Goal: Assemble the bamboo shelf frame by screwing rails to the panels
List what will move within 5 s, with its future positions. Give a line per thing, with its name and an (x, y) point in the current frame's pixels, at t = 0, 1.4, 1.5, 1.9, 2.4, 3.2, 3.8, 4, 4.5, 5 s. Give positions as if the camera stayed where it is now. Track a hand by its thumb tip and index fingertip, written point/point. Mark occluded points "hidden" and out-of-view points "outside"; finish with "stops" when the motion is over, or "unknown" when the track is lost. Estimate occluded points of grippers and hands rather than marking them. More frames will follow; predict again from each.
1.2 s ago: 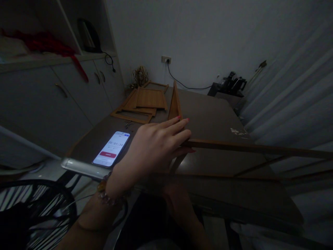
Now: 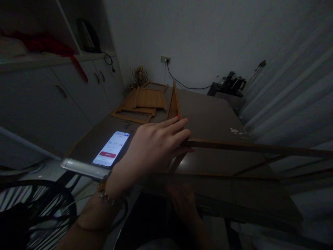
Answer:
right hand: (172, 193)/(166, 187) (163, 196)/(156, 192) (164, 196)/(156, 192) (164, 193)/(162, 192) (164, 195)/(162, 189) (171, 195)/(172, 195) (173, 197)/(170, 195) (172, 195)/(170, 194) (182, 184)/(178, 175) (187, 178)/(183, 169)

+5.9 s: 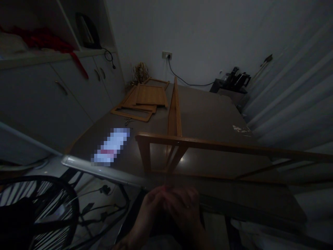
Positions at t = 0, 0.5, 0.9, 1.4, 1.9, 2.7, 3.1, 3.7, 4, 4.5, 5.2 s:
left hand: (166, 191)/(169, 189) (162, 189)/(170, 190) (161, 190)/(167, 196) (158, 191)/(168, 190) (164, 191)/(168, 189) (164, 191)/(168, 190) (166, 191)/(169, 186) (161, 190)/(166, 193) (162, 192)/(165, 195) (159, 191)/(161, 190) (156, 193)/(161, 199)
right hand: (171, 199)/(167, 191) (167, 195)/(164, 188) (167, 194)/(163, 188) (165, 195)/(162, 188) (168, 194)/(162, 185) (167, 197)/(162, 186) (169, 197)/(163, 186) (166, 194)/(160, 186) stops

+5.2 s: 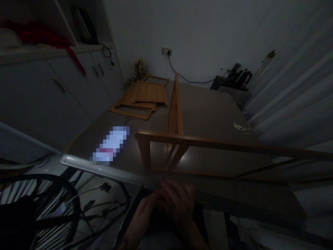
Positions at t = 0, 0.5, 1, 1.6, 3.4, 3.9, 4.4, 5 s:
right hand: (165, 192)/(163, 184) (166, 191)/(163, 182) (168, 193)/(160, 186) (172, 193)/(169, 189) (168, 189)/(164, 184) (165, 196)/(159, 188) (169, 192)/(165, 182) (169, 189)/(169, 178)

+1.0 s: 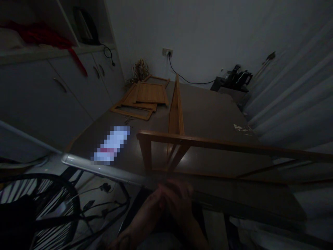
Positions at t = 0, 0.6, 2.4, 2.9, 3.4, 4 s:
left hand: (163, 190)/(169, 194) (165, 191)/(167, 198) (154, 187)/(159, 183) (162, 192)/(167, 189) unknown
right hand: (168, 193)/(161, 186) (172, 193)/(170, 190) (168, 189)/(164, 185) (165, 196)/(159, 188) (169, 192)/(165, 182) (169, 190)/(169, 178)

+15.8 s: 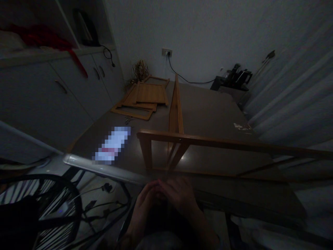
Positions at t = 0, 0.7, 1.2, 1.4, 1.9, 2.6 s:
left hand: (156, 188)/(160, 183) (161, 190)/(164, 191) (146, 175)/(144, 169) (148, 168)/(139, 157) (148, 160)/(155, 157) (149, 160)/(153, 164)
right hand: (163, 189)/(159, 181) (164, 188)/(161, 184) (161, 189)/(160, 188) (160, 189)/(158, 187) (157, 186)/(157, 183) (158, 186)/(161, 188)

